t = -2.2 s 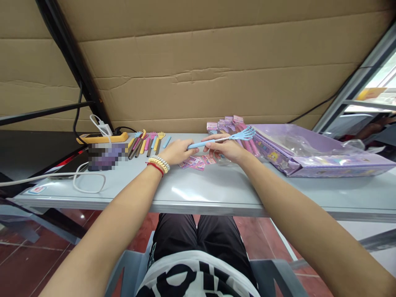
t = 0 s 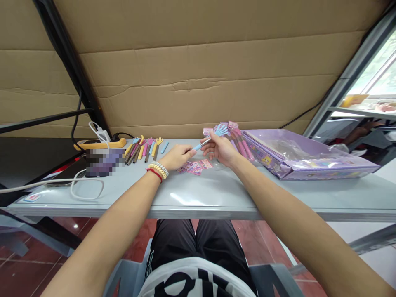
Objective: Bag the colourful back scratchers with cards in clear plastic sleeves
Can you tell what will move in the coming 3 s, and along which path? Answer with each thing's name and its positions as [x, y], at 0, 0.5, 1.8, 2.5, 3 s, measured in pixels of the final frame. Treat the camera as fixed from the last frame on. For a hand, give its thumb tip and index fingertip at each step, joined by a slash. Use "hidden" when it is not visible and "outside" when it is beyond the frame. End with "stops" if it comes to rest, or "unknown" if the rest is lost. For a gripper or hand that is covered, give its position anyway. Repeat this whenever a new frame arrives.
light blue telescopic back scratcher: [207, 141] [200, 144] [211, 130] [210, 132] [207, 133]
left hand: [196, 151]/[190, 159] [193, 149]/[193, 147] [144, 135]/[148, 134] stops
right hand: [208, 130]/[204, 142] [204, 142]/[209, 145] [308, 123]/[306, 132] [302, 128]/[299, 131] [299, 129]/[296, 128]

